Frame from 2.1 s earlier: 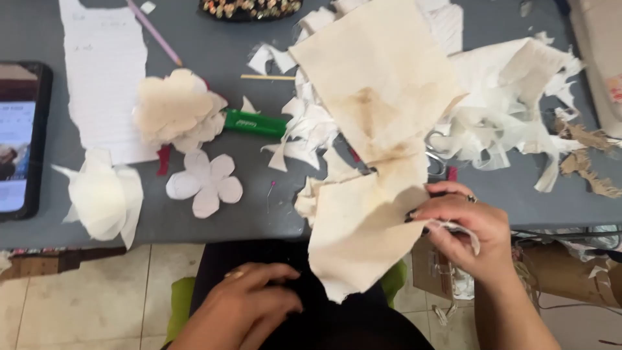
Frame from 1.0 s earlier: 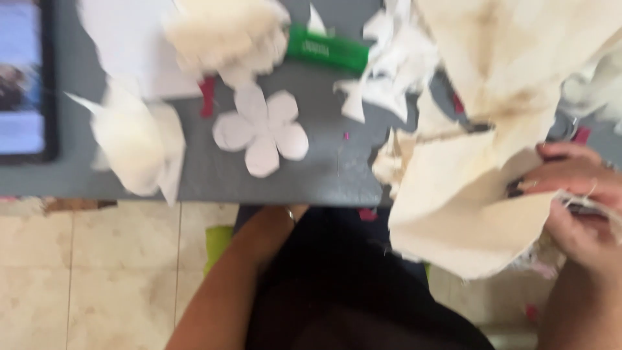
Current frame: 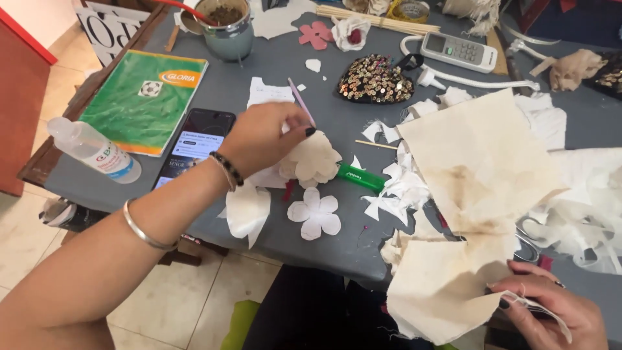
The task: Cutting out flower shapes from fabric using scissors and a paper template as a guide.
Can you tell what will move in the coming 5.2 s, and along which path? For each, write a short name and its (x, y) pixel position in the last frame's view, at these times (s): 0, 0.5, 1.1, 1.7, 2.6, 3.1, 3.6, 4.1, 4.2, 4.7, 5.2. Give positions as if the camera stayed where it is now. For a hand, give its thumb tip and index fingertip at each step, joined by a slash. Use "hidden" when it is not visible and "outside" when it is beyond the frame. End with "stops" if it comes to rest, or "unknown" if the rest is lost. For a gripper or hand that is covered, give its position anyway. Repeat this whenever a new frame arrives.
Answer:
stained cream fabric piece: (471, 219) (470, 205) (467, 197) (470, 197) (468, 198) (464, 192) (470, 192) (475, 189) (474, 188) (469, 189) (462, 194)
white paper flower template: (314, 213) (314, 213) (314, 213) (314, 213) (321, 204) (281, 185) (426, 255) (460, 253) (460, 251) (410, 209) (313, 193)
left hand: (305, 128)/(309, 128) outside/(430, 289) (391, 254)/(408, 232) (382, 252)/(394, 231) (317, 233)/(338, 217) (249, 202)/(240, 201) (464, 322)/(472, 287) (460, 273)/(459, 268) (454, 264)/(456, 261) (402, 237)/(411, 225) (301, 214)/(315, 214)
right hand: (507, 300)/(501, 291) (506, 297)/(501, 286) (491, 269)/(488, 255) (496, 253)/(515, 232) (468, 293)/(468, 258) (483, 284)/(484, 267) (486, 285)/(483, 271) (486, 286)/(486, 274) (484, 285)/(485, 273) (502, 273)/(505, 255) (507, 256)/(509, 256)

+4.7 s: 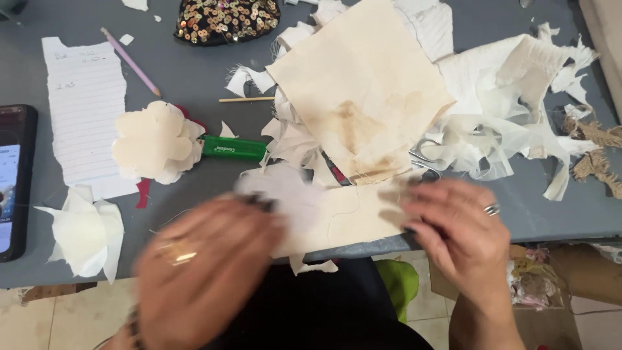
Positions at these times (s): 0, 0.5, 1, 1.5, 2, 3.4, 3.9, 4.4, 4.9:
stained cream fabric piece: (355, 141) (351, 148) (355, 191) (364, 173) (364, 166) (316, 149) (307, 148) (292, 153) (302, 149)
white paper flower template: (282, 194) (151, 212) (271, 242) (386, 263) (373, 251) (349, 202) (343, 199) (333, 212) (333, 212)
metal scissors: (424, 160) (424, 160) (424, 160) (424, 160) hidden (410, 163) (448, 143) (561, 160) (570, 161)
left hand: (266, 244)/(277, 222) (138, 247)/(153, 244) (266, 290)/(274, 279) (384, 308)/(386, 294) (325, 250)/(333, 253) (335, 256)/(352, 228) (328, 251)/(347, 211) (248, 250)/(255, 232) (198, 274)/(221, 245)
right hand: (403, 226)/(404, 206) (406, 205)/(408, 206) (446, 329)/(431, 320) (478, 271)/(471, 265) (394, 163)/(375, 152) (432, 184)/(413, 144) (478, 151)/(477, 135) (601, 241)/(586, 197) (571, 209)/(585, 205)

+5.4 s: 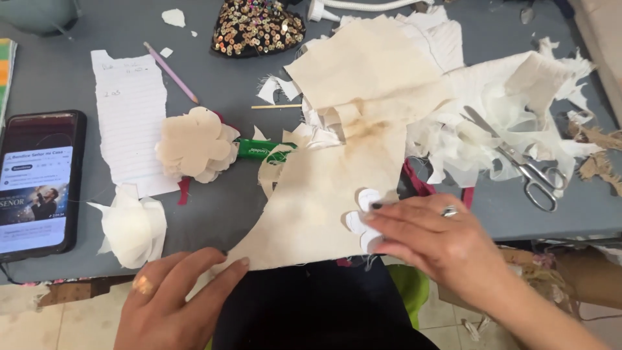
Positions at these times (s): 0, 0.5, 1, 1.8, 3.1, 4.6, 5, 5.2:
stained cream fabric piece: (355, 146) (359, 141) (389, 118) (392, 116) (378, 126) (399, 132) (385, 127) (376, 126)
white paper flower template: (367, 220) (377, 216) (409, 210) (392, 203) (387, 200) (400, 222) (376, 210) (370, 211)
cream fabric scrap with cut-out holes: (275, 167) (275, 167) (275, 167) (275, 167) (275, 167) (275, 167) (281, 174) (283, 177)
left hand: (212, 272)/(241, 266) (224, 258)/(240, 243) (407, 254)/(413, 245) (424, 258)/(415, 257) (378, 221)/(382, 200) (372, 209)/(360, 139) (358, 200)/(334, 116) (356, 199)/(327, 116)
right hand: (378, 255)/(370, 224) (394, 243)/(384, 227) (417, 243)/(415, 236) (403, 223)/(398, 214) (408, 232)/(398, 223) (389, 266)/(402, 225) (428, 210)/(410, 179) (385, 197)/(384, 193)

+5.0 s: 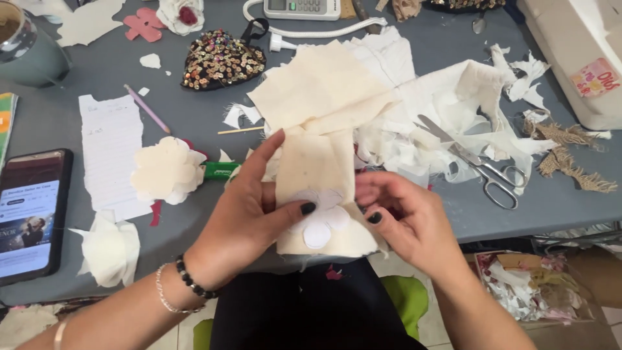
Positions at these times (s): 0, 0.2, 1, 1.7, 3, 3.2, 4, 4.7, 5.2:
stained cream fabric piece: (321, 141) (314, 140) (294, 74) (302, 54) (294, 108) (293, 111) (293, 100) stops
white paper flower template: (319, 216) (314, 217) (291, 55) (299, 43) (303, 175) (301, 175) (303, 178) stops
dark red fabric strip: (394, 199) (394, 199) (394, 199) (400, 192) (315, 150) stops
small sewing pin: hidden hidden hidden hidden hidden (211, 55) (298, 109) (313, 169) (309, 168)
left hand: (305, 208)/(282, 135) (302, 207)/(275, 135) (286, 48)/(289, 51) (295, 56)/(294, 21) (293, 173)/(292, 174) (293, 172)/(290, 177) (297, 171)/(290, 181) (294, 174)/(302, 173) (297, 179)/(300, 177)
right hand: (367, 212)/(357, 185) (331, 204)/(334, 201) (285, 334)/(236, 274) (291, 144)/(288, 122) (205, 34)/(200, 38) (213, 56)/(211, 53) (317, 113)/(325, 104) (324, 179)/(329, 175) (316, 178)/(319, 173)

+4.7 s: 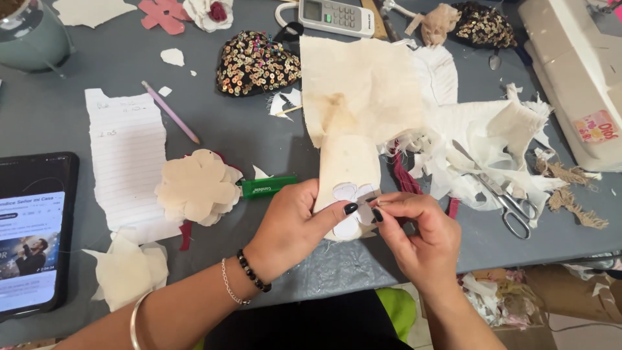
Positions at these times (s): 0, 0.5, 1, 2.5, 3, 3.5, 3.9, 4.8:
stained cream fabric piece: (355, 131) (351, 130) (352, 132) (363, 162) (364, 165) (361, 158) (360, 165) (358, 161)
white paper flower template: (354, 209) (353, 210) (354, 215) (357, 241) (357, 242) (355, 222) (361, 237) (363, 234)
metal scissors: (496, 191) (496, 191) (496, 191) (494, 187) (494, 186) (584, 279) (394, 309) (393, 304)
left hand: (346, 205)/(351, 203) (348, 210)/(348, 207) (349, 210)/(339, 224) (352, 235)/(360, 221) (353, 239)/(357, 213) (349, 223)/(352, 195) (356, 234)/(359, 218) (355, 233)/(361, 216)
right hand: (382, 215)/(388, 210) (375, 213)/(378, 208) (385, 198)/(380, 201) (521, 223)/(517, 199) (528, 224)/(526, 200) outside/(528, 301) outside/(389, 344) (390, 334)/(390, 348)

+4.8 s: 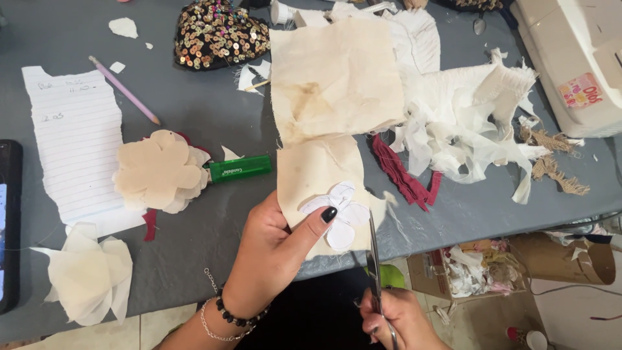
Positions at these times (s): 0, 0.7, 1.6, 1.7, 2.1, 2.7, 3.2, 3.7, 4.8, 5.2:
stained cream fabric piece: (328, 136) (336, 137) (338, 140) (340, 143) (338, 148) (325, 160) (315, 171) (298, 174) (303, 175) (306, 171)
white paper flower template: (336, 214) (345, 226) (347, 232) (350, 237) (347, 235) (327, 255) (315, 261) (294, 263) stops
metal scissors: (376, 282) (380, 272) (383, 269) (387, 272) (389, 273) (382, 261) (368, 268) (366, 257) (353, 251) (348, 245)
left hand: (327, 214)/(335, 196) (335, 225)/(339, 205) (337, 229)/(339, 211) (339, 233)/(342, 212) (340, 226)/(343, 201) (326, 237)/(323, 228) (315, 245)/(320, 243) (294, 231)/(269, 257) (291, 230)/(271, 261) (300, 228)/(264, 259)
right hand: (369, 314)/(371, 327) (373, 309)/(377, 320) (389, 311)/(376, 315) (394, 310)/(378, 313) (389, 297)/(389, 308) (407, 298)/(423, 280) (397, 295)/(414, 280) (391, 279)/(410, 284) (370, 277)/(394, 265) (367, 270)/(385, 261)

